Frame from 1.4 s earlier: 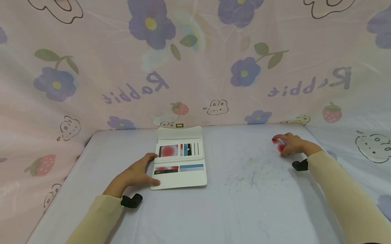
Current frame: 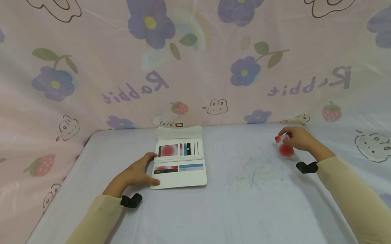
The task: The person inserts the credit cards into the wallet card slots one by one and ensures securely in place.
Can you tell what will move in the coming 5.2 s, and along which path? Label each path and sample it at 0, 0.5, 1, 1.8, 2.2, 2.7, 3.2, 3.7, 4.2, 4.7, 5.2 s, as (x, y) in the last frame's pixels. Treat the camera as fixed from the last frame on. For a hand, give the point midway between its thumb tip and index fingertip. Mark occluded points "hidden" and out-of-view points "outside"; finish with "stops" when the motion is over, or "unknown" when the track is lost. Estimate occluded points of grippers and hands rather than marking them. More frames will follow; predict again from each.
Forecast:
red and pink credit card: (285, 146) (282, 144) (276, 145) (256, 143) (240, 142) (226, 142) (213, 143) (204, 143) (203, 141) stops
right hand: (285, 139) (282, 136) (275, 136) (260, 136) (248, 135) (235, 137) (223, 139) (213, 140) (211, 139) stops

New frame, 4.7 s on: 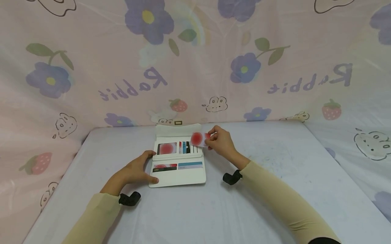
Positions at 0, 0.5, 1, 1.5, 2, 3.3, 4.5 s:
red and pink credit card: (200, 140) (200, 139) (200, 139) (200, 141) (200, 148) (196, 146) (196, 146)
right hand: (209, 138) (208, 139) (208, 137) (207, 139) (208, 146) (202, 144) (205, 148)

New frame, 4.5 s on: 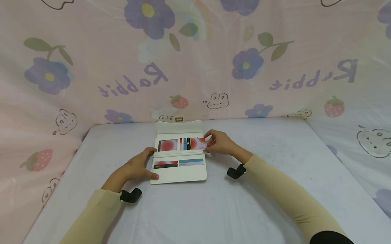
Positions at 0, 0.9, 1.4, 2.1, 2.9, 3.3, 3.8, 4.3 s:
right hand: (206, 145) (205, 143) (202, 143) (199, 144) (196, 144) stops

